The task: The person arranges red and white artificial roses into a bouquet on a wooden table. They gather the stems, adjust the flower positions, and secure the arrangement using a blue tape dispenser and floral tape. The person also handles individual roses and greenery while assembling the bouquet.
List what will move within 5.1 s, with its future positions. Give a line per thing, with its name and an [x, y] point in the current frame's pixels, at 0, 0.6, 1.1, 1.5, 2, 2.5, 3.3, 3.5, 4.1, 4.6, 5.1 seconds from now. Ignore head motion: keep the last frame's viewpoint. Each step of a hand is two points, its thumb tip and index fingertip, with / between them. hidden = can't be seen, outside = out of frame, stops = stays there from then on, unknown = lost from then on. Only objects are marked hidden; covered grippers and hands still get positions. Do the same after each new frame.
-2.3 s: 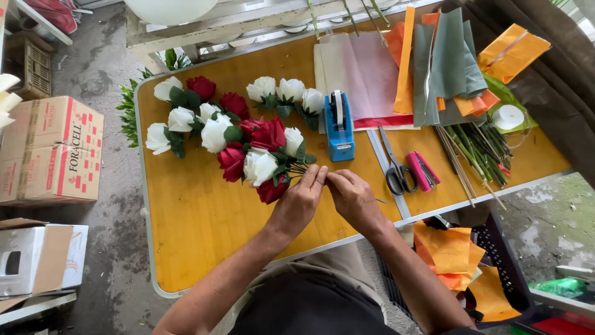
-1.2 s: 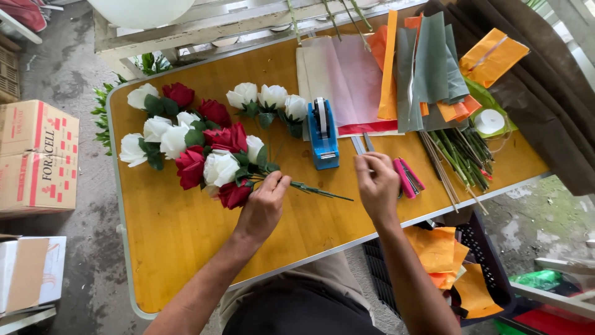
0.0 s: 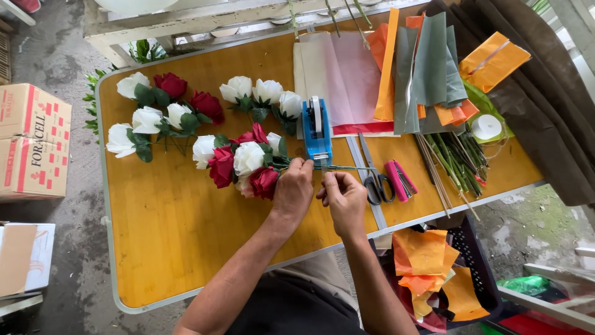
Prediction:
left hand: [306, 173]/[313, 164] [313, 172]/[318, 167] [308, 174]/[315, 171] [308, 175]/[317, 169] [310, 175]/[318, 169] [310, 176]/[317, 167] [305, 175]/[311, 170] [308, 175]/[313, 172] [306, 179]/[306, 185] [308, 181]/[312, 186] [308, 181]/[313, 186]
right hand: [327, 172]/[321, 181] [330, 177]/[328, 179] [327, 167]/[331, 163] [335, 168]/[348, 152] [345, 175]/[358, 149] [333, 171]/[354, 156] [328, 172]/[337, 159] [321, 169]/[331, 151] [324, 170]/[319, 162] stops

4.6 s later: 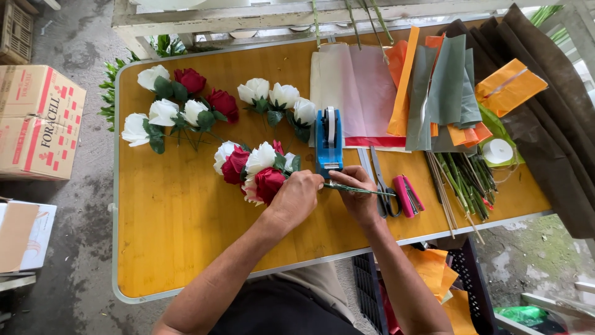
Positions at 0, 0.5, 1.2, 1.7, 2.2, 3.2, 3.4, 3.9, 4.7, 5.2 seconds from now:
bouquet of red and white roses: [258, 167] [258, 168] [257, 168] [257, 169] [259, 165] [250, 165] [231, 167] [148, 164] [124, 174] [154, 165]
left hand: [316, 187]/[319, 193] [315, 188]/[320, 193] [315, 186]/[317, 193] [319, 181]/[324, 174] [321, 182]/[337, 163] [315, 180]/[326, 174] [303, 182]/[306, 187] [232, 182]/[241, 168] [215, 194]/[221, 183] [205, 230]/[214, 224]
right hand: [334, 180]/[330, 172] [331, 179]/[332, 168] [336, 178]/[329, 174] [335, 177]/[329, 173] [336, 178]/[330, 172] [327, 185]/[326, 185] [315, 193]/[313, 199] [267, 205]/[276, 201] [238, 190]/[235, 186] [250, 237]/[249, 222]

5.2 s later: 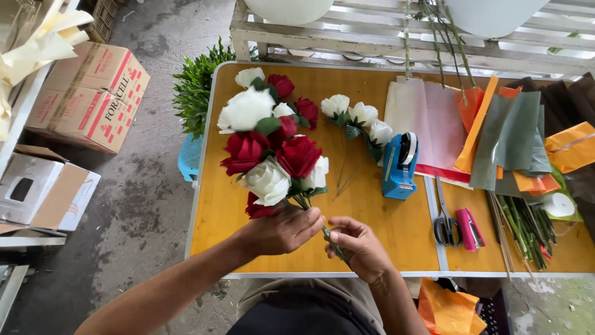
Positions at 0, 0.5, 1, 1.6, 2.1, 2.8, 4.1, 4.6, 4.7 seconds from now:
bouquet of red and white roses: [268, 154] [255, 155] [217, 125] [261, 126] [262, 128] [170, 167] [230, 144] stops
left hand: [311, 221]/[320, 217] [296, 208]/[304, 209] [238, 208]/[245, 194] [275, 207]/[286, 193] [271, 205]/[286, 200] [214, 231]/[226, 220] [254, 219]/[268, 212] stops
right hand: [333, 237]/[331, 224] [317, 231]/[312, 231] [274, 218]/[270, 221] [284, 226]/[276, 215] [279, 231]/[276, 226] [312, 166]/[315, 157] [363, 169]/[364, 163] [358, 170]/[367, 165] [359, 171]/[369, 160]

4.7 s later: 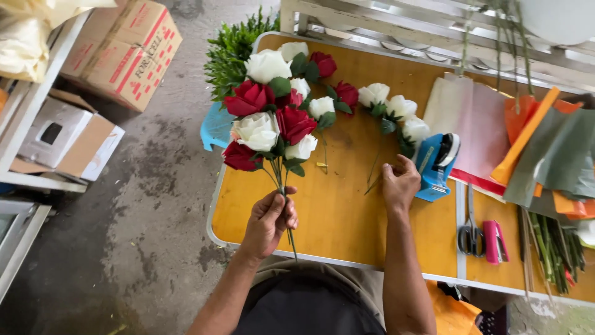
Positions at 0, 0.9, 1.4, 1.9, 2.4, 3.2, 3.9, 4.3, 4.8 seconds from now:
bouquet of red and white roses: [265, 117] [305, 91] [300, 108] [306, 112] [308, 111] [300, 98] [312, 97] [305, 100] [291, 106]
white artificial rose: [416, 129] [333, 167] [342, 159] [343, 161] [338, 159] [393, 154] [346, 146] [347, 142] [329, 148]
left hand: [281, 197]/[294, 189] [318, 183]/[328, 182] [319, 183]/[327, 190] [323, 184]/[333, 182] [326, 186]/[327, 199] [318, 179]/[331, 174] [333, 179]/[327, 195] [337, 178]/[340, 185] [334, 182]/[343, 183]
right hand: [388, 165]/[400, 155] [331, 216]/[333, 202] [327, 203]/[329, 194] [327, 202]/[329, 192] [330, 202]/[334, 196] [353, 206]/[355, 198] [339, 194]/[344, 185] [341, 189]/[344, 179] [341, 196]/[341, 186]

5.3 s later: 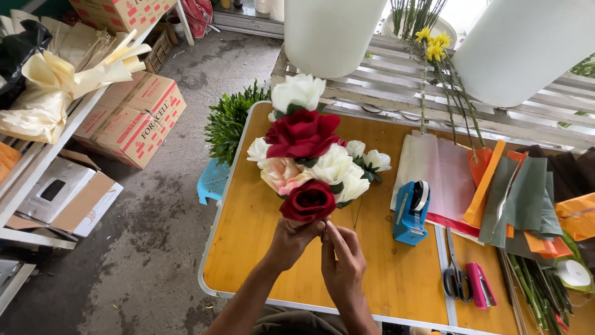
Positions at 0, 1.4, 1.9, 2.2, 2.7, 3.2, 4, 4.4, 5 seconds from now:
bouquet of red and white roses: [307, 158] [236, 164] [206, 178] [234, 159] [195, 174] [221, 184] [253, 155] [293, 135] [279, 142]
white artificial rose: [351, 183] [219, 204] [195, 217] [218, 199] [181, 220] [206, 224] [236, 195] [275, 176] [270, 183]
red artificial rose: hidden [325, 150] [325, 150] [325, 150] [325, 150] [325, 150] [380, 164] [329, 196] [330, 179]
left hand: [324, 224]/[327, 225] [259, 232]/[268, 227] [241, 233]/[250, 231] [257, 224]/[266, 222] [229, 238]/[238, 234] [248, 248]/[256, 244] [273, 222]/[282, 218] [308, 204]/[314, 214] [303, 209]/[313, 218]
right hand: [326, 236]/[327, 223] [267, 250]/[263, 236] [255, 254]/[252, 238] [268, 257]/[265, 245] [308, 195]/[316, 187] [324, 172]/[323, 161] [369, 187]/[373, 187] [329, 225]/[332, 218] [321, 217]/[318, 222]

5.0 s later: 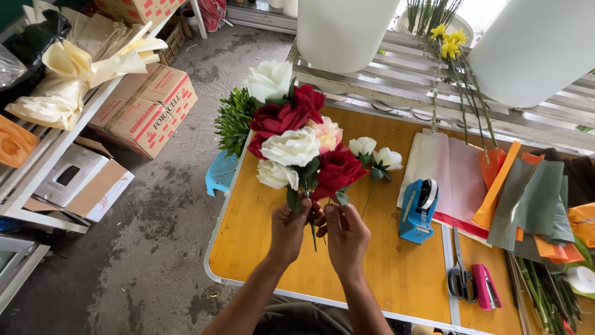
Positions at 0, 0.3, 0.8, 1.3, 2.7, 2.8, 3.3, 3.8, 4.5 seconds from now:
bouquet of red and white roses: [288, 133] [287, 122] [284, 128] [246, 117] [251, 144] [254, 130] [300, 128] [296, 135] [312, 128]
white artificial rose: [277, 174] [273, 163] [276, 170] [239, 164] [238, 182] [244, 168] [285, 171] [282, 179] [288, 166]
red artificial rose: [337, 171] [345, 158] [325, 164] [370, 153] [349, 169] [349, 169] hidden hidden hidden
red artificial rose: [314, 119] [314, 119] [314, 119] [314, 119] [396, 83] [402, 103] [341, 172] stops
left hand: [309, 200]/[319, 210] [307, 194]/[314, 191] [310, 197]/[320, 203] [277, 188]/[283, 182] [275, 207]/[282, 205] [280, 196]/[285, 190] [316, 195]/[309, 214] [314, 205]/[320, 206] [323, 202]/[330, 206]
right hand: [327, 209]/[323, 214] [339, 212]/[340, 203] [320, 207]/[324, 198] [356, 197]/[360, 191] [373, 114]/[383, 112] [374, 137]/[379, 138] [326, 207]/[328, 201] [315, 207]/[317, 201] [318, 204]/[327, 201]

